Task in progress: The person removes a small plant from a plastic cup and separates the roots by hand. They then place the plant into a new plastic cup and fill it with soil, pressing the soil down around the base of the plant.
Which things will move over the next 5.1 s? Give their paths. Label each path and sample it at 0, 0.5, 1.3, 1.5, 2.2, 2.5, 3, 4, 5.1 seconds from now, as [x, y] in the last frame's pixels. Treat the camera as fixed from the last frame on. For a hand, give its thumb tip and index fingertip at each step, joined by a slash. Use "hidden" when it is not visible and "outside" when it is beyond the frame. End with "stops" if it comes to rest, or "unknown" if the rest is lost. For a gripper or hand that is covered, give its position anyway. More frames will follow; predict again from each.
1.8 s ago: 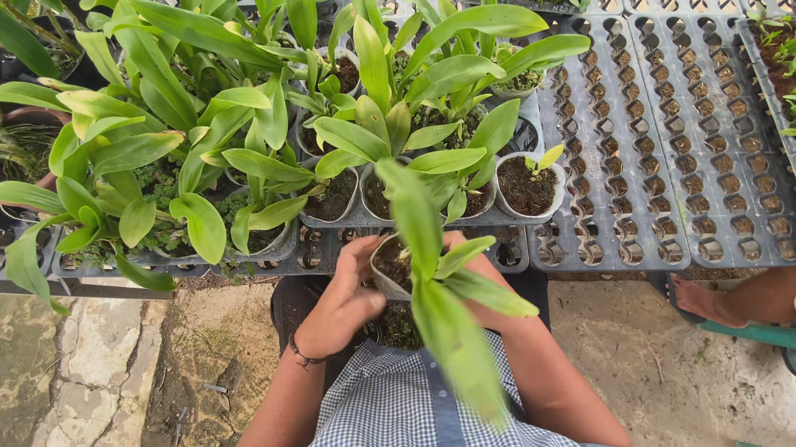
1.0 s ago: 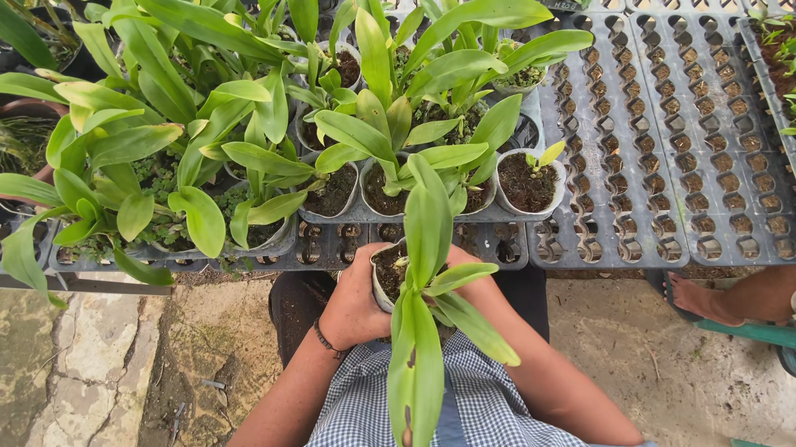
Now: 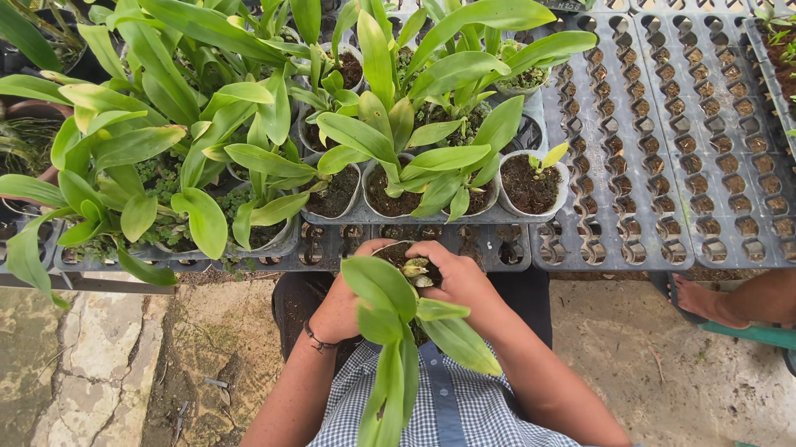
small broad-leaved plant in a plastic cup: [400, 273] [407, 274] [430, 255] [472, 231] [548, 102] [541, 104] [540, 96] [532, 108] [532, 108]
long-leaved plant with mossy root ball: [456, 119] [456, 119] [456, 119] [456, 119] [456, 119] [456, 119] [456, 119] [456, 119] [488, 76]
clear algae-stained plastic cup: [459, 134] [459, 134] [459, 134] hidden hidden hidden hidden hidden [474, 118]
left hand: [401, 295]/[397, 244] [370, 272]/[389, 245] [380, 255]/[390, 236] [382, 250]/[409, 233] [374, 274]/[365, 242] [376, 270]/[367, 237] [381, 261]/[375, 229] [396, 246]/[387, 209] [390, 256]/[385, 221]
right hand: [417, 289]/[407, 249] [426, 280]/[405, 255] [426, 304]/[432, 277] [474, 283]/[480, 277] [534, 142]/[550, 145] [533, 143]/[542, 148] [505, 147]/[506, 137] [498, 153]/[503, 152] [506, 131]/[504, 121]

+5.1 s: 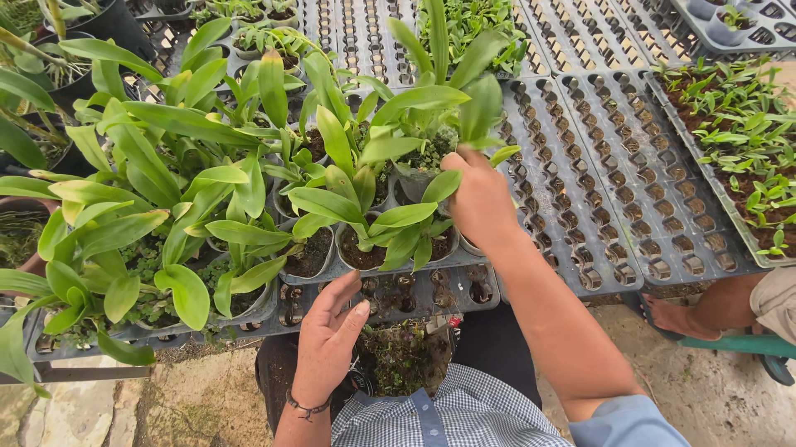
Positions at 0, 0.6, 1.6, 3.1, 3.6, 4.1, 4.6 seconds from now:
long-leaved plant with mossy root ball: [433, 143] [425, 195] [330, 318] [305, 334] [296, 341] [291, 344] [299, 337]
clear algae-stained plastic cup: [425, 178] [435, 234] [378, 300] [365, 335] [354, 344] [346, 351] [357, 339]
left hand: [364, 308]/[357, 275] [348, 325]/[334, 281] [350, 332]/[332, 303] [319, 345]/[308, 313] [324, 341]/[305, 319] [309, 352]/[296, 327] [311, 352]/[303, 320]
right hand: [455, 186]/[452, 178] [471, 248]/[459, 246] [400, 349]/[384, 348] [386, 380]/[388, 312] [367, 393]/[377, 320] [360, 391]/[372, 331] [381, 370]/[378, 319]

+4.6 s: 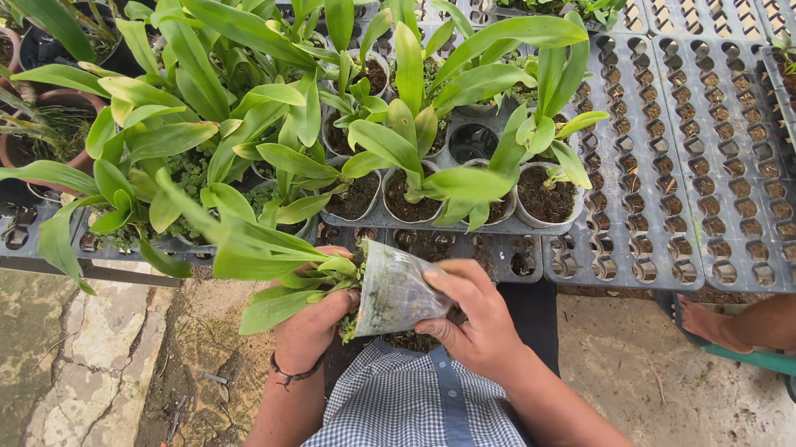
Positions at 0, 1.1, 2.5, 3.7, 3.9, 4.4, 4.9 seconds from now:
long-leaved plant with mossy root ball: [342, 278] [341, 268] [352, 273] [349, 261] [350, 261] [383, 247] [398, 241]
clear algae-stained plastic cup: [400, 291] [459, 254] [484, 60] [461, 144] [458, 141] [464, 144] [482, 130]
left hand: [352, 295]/[348, 261] [340, 273]/[321, 259] [349, 282]/[338, 268] [346, 272]/[335, 257] [347, 269]/[338, 263] [380, 254]/[371, 261] [394, 257]/[379, 228]
right hand: [425, 326]/[429, 274] [492, 250]/[492, 250] [511, 105]/[523, 48] [500, 145]/[498, 147] [494, 137]/[494, 141] [495, 160]/[490, 158] [499, 234]/[491, 226]

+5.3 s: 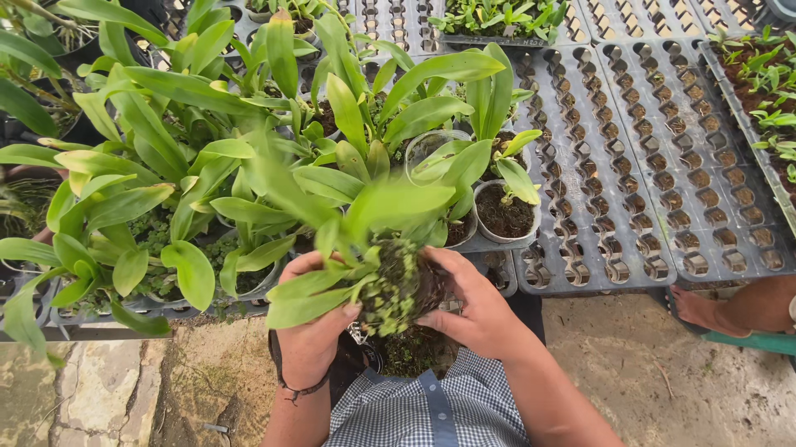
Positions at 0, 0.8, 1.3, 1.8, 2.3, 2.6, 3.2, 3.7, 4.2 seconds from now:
long-leaved plant with mossy root ball: [377, 276] [366, 296] [370, 296] [373, 304] [379, 310] [385, 315] [383, 325] [379, 313] [341, 311]
left hand: [358, 306]/[323, 257] [372, 345]/[336, 288] [381, 345]/[342, 287] [384, 352]/[344, 293] [375, 367]/[342, 296] [375, 355]/[349, 302] [376, 358]/[356, 303] [365, 338]/[341, 295] [326, 359]/[290, 301]
right hand: [423, 317]/[428, 251] [415, 339]/[414, 302] [420, 322]/[422, 317] [409, 324]/[405, 317] [415, 317]/[410, 291] [426, 307]/[425, 296] [415, 307]/[407, 295] [430, 298]/[415, 294] [474, 272]/[474, 273]

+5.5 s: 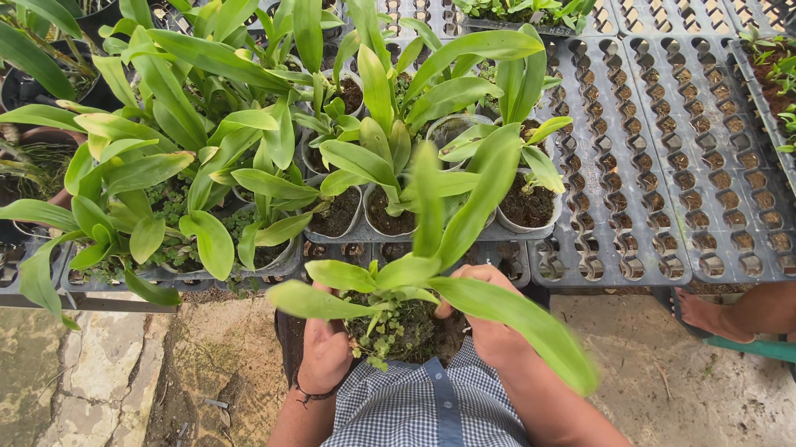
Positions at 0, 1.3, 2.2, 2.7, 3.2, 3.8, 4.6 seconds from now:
long-leaved plant with mossy root ball: [392, 304] [385, 287] [384, 284] [384, 294] [385, 296] [382, 299] [374, 301]
left hand: [344, 324]/[337, 347] [393, 317]/[362, 268] [380, 321]/[366, 258] [398, 319]/[383, 279] [398, 320]/[369, 264] [395, 324]/[372, 272] [380, 343]/[333, 289]
right hand: [478, 296]/[460, 288] [423, 307]/[420, 296] [425, 305]/[430, 300] [419, 308]/[414, 290] [420, 302]/[414, 292] [433, 304]/[432, 313] [460, 277]/[456, 272]

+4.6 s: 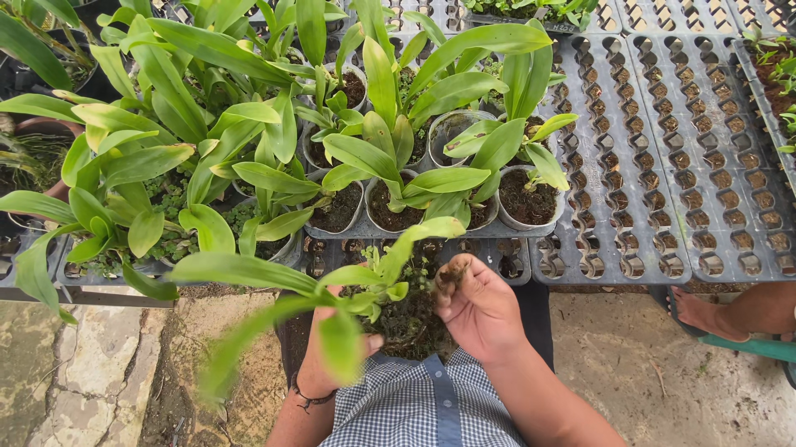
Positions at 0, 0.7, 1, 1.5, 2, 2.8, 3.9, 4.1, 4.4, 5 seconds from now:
left hand: [380, 341]/[333, 286] [405, 330]/[387, 279] [393, 320]/[364, 278] [402, 323]/[347, 263] [392, 325]/[365, 293] [373, 321]/[353, 269] [372, 333]/[366, 271] [370, 319]/[361, 264] [353, 311]/[357, 264] [357, 338]/[365, 289]
right hand: [461, 274]/[457, 269] [436, 292]/[431, 284] [441, 289]/[432, 272] [421, 297]/[418, 285] [436, 289]/[449, 274] [435, 293]/[419, 274] [444, 291]/[437, 285] [464, 282]/[458, 283] [442, 289]/[439, 278] [422, 308]/[417, 312]

